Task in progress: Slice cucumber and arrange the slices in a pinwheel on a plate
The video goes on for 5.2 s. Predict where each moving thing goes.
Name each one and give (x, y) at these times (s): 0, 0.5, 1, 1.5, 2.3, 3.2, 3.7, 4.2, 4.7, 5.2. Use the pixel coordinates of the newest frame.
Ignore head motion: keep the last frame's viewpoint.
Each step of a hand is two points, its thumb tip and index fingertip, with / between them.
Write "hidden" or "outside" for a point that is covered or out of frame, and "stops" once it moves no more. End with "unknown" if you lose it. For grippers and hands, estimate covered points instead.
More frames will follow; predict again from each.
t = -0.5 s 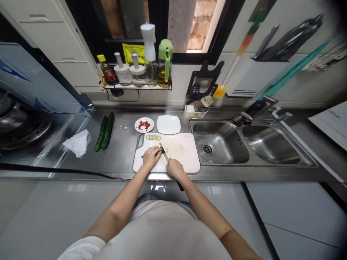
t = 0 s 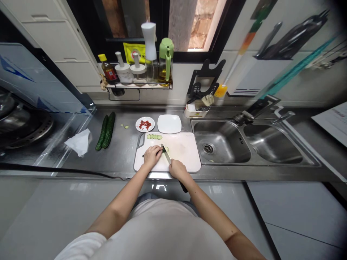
kitchen knife: (168, 158) (173, 164) (180, 158) (180, 156) stops
round cucumber slice: (166, 149) (166, 149) (166, 149) (166, 149) (164, 140) (162, 138) stops
left hand: (161, 151)/(162, 149) (161, 151)/(163, 149) (161, 151)/(162, 147) (167, 151)/(166, 148) (165, 142)/(164, 142) (160, 138)/(160, 138) (161, 138)/(160, 138) (160, 138)/(160, 136) (157, 147)/(157, 146) (160, 152)/(160, 148)
right hand: (172, 165)/(171, 164) (178, 172)/(177, 173) (184, 164)/(184, 164) stops

